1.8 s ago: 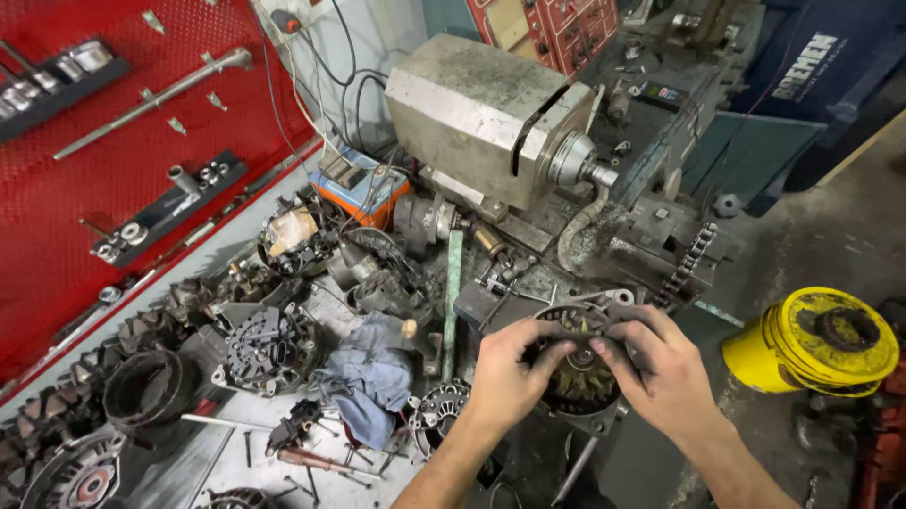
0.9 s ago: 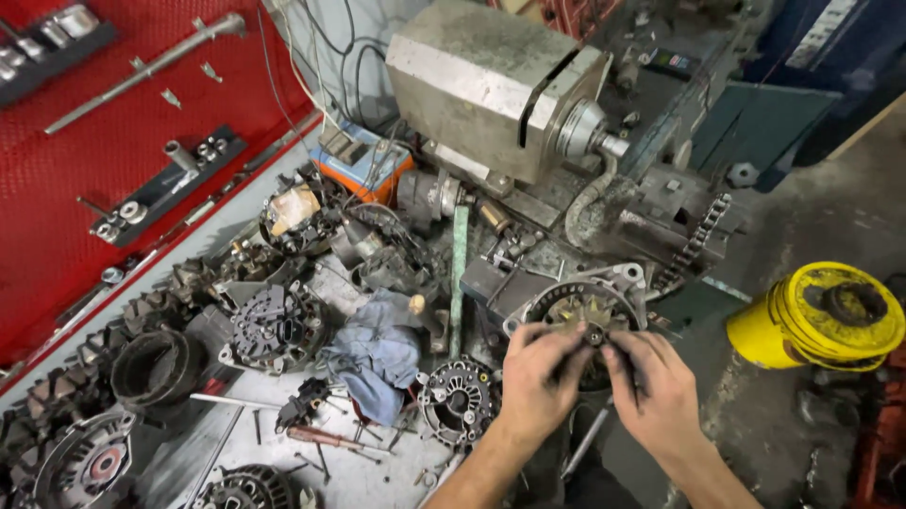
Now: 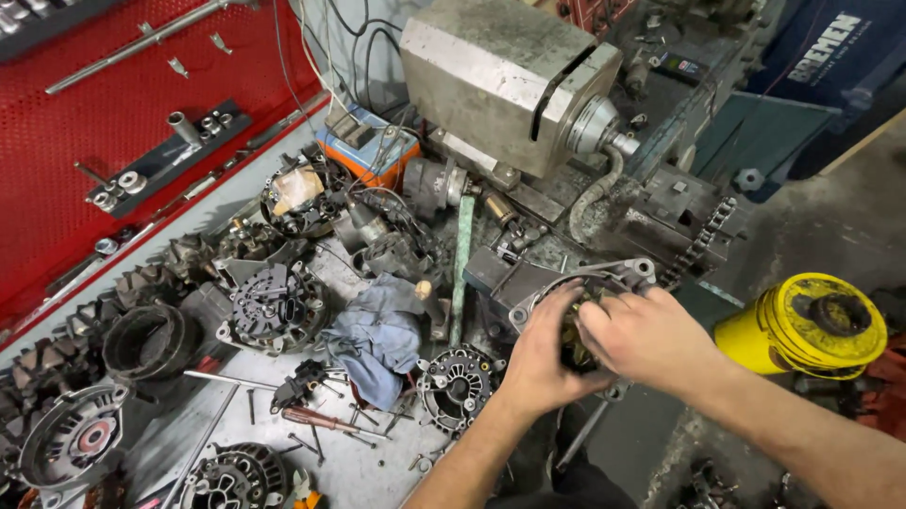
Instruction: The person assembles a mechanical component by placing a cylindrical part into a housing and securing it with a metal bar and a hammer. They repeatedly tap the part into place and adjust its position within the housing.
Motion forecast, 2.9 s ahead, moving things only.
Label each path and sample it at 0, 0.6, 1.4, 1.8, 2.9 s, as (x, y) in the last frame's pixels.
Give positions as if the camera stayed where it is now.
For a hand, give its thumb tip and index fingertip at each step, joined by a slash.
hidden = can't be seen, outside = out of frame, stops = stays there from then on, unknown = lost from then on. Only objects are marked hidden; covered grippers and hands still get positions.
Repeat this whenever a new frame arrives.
alternator housing with rotor: (583, 322) (583, 322) (583, 322) (583, 322) (590, 363)
small gray piece of sandpaper: hidden hidden (413, 450) (337, 462) (357, 446)
left hand: (610, 376)/(578, 288) (611, 381)/(581, 290) (401, 474)/(395, 448) (362, 436)/(354, 425) (574, 413)/(554, 376)
right hand: (593, 336)/(599, 323) (615, 352)/(608, 335) (433, 448)/(430, 427) (533, 504)/(530, 489) (661, 359)/(656, 337)

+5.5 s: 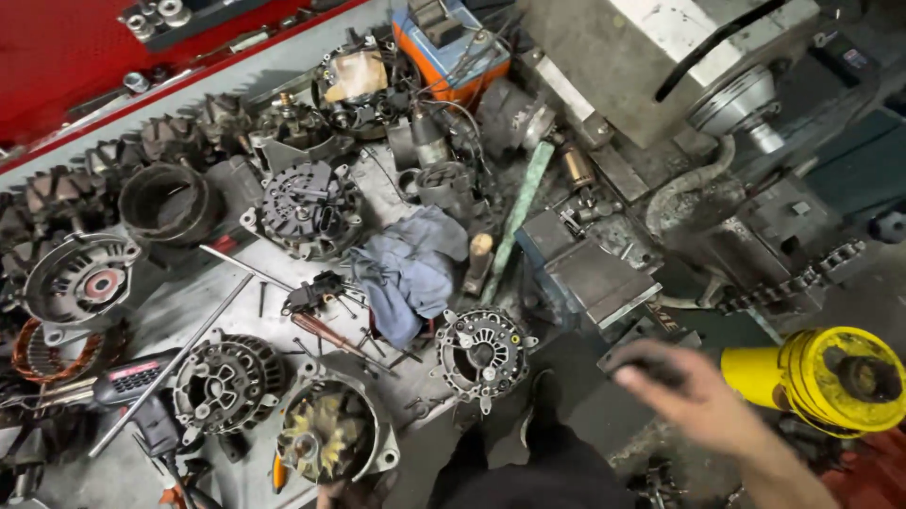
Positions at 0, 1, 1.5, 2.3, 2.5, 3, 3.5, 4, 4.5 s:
right hand: (623, 381)/(612, 374) (659, 313)/(654, 292) (694, 316)/(696, 313) (700, 328)/(684, 325) (698, 326)/(681, 321) (714, 332)/(688, 329) (707, 332)/(684, 324) stops

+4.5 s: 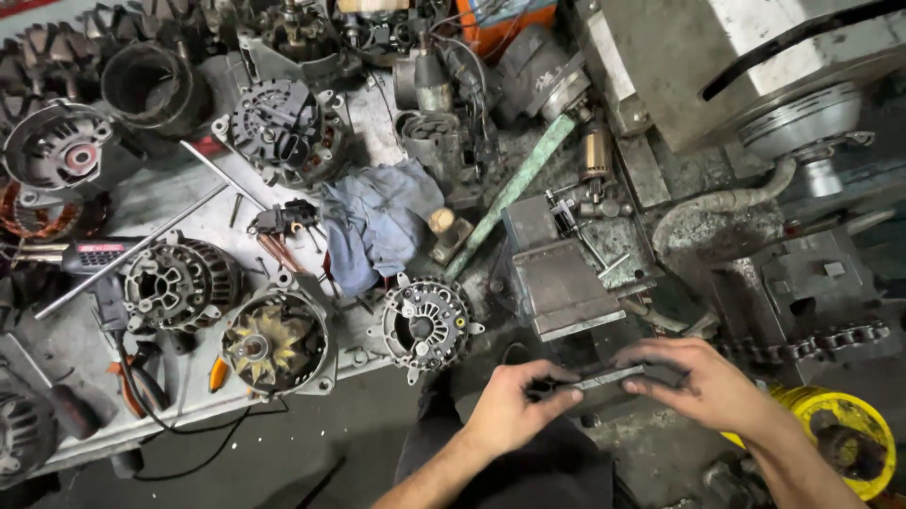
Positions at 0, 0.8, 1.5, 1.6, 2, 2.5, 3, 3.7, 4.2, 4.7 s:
metal vise handle bar: hidden hidden (579, 412) (621, 403) (594, 423) (578, 420) (564, 423) (574, 413) (558, 420) (559, 421)
sliding steel vise jaw: (604, 386) (604, 386) (604, 386) (589, 394) (579, 404) (586, 397) (589, 407) stops
left hand: (575, 397)/(572, 380) (529, 452)/(547, 388) (517, 446)/(537, 387) (515, 449)/(537, 387) (511, 439)/(539, 382) (512, 434)/(544, 382) (539, 409)/(541, 387) (543, 402)/(543, 386) (544, 402)/(545, 387) (544, 415)/(547, 393)
right hand: (633, 388)/(623, 358) (632, 415)/(618, 404) (563, 436)/(545, 439) (567, 418)/(539, 418) (646, 473)/(616, 447) (627, 451)/(612, 446) (559, 459)/(563, 439) (587, 440)/(580, 443) (550, 454)/(556, 435) (532, 460)/(535, 447)

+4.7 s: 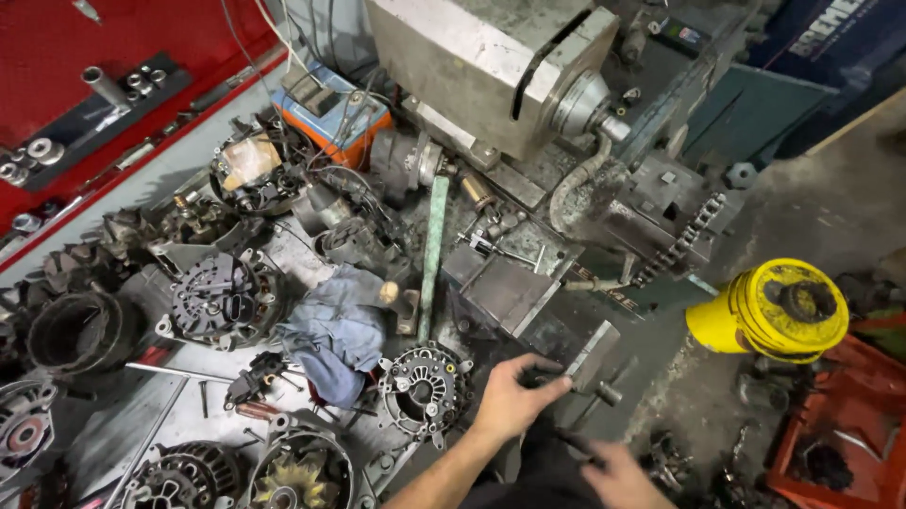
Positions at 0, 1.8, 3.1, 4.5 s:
alternator housing with rotor: (302, 474) (311, 495) (583, 329) (590, 334)
metal vise handle bar: (595, 403) (611, 376) (579, 405) (591, 419)
left hand: (568, 387)/(560, 373) outside/(270, 500) (573, 313)/(578, 289) (607, 327)/(570, 279)
right hand: (600, 452)/(594, 439) (641, 366)/(626, 362) (595, 407)/(585, 377) (612, 476)/(598, 449)

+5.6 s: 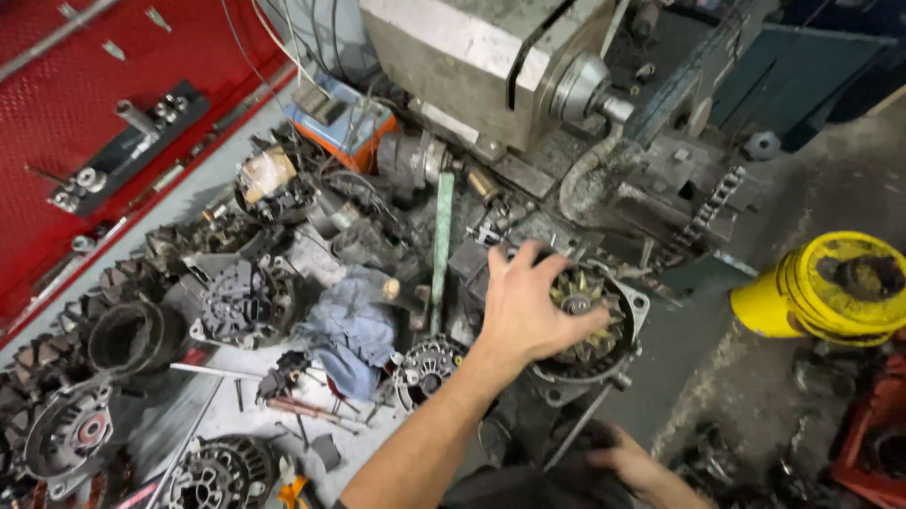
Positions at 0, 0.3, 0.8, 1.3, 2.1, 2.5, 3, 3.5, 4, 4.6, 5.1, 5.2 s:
metal vise handle bar: (580, 424) (651, 336) (645, 374) (602, 409) (585, 409) (622, 366) (599, 411) (601, 416) (606, 409) hidden hidden hidden
left hand: (601, 315)/(566, 269) (595, 311)/(564, 264) (601, 312)/(567, 264) (595, 305)/(565, 260) (600, 300)/(565, 257) (600, 303)/(565, 258) (608, 303)/(569, 258) (607, 304)/(565, 262) (467, 316)/(492, 309) (455, 488)/(449, 490) (350, 482)/(329, 482) (339, 490)/(324, 485)
right hand: (597, 446)/(591, 419) (675, 362)/(665, 318) (707, 411)/(678, 381) (643, 496)/(620, 480) (588, 455)/(576, 430) (645, 355)/(638, 340) (600, 455)/(572, 437) (602, 456)/(625, 424) (618, 437)/(637, 405) (626, 413)/(637, 389) unknown

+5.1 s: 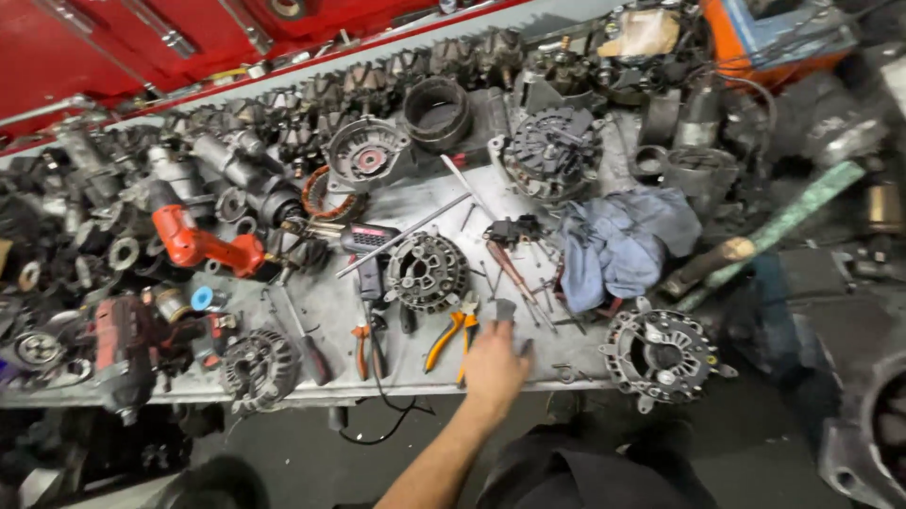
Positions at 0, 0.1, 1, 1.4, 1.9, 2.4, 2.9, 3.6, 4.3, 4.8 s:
small gray piece of sandpaper: (504, 310) (498, 310) outside outside outside outside outside outside outside outside
left hand: (528, 348)/(510, 333) (507, 343)/(497, 329) outside outside outside outside outside outside outside outside

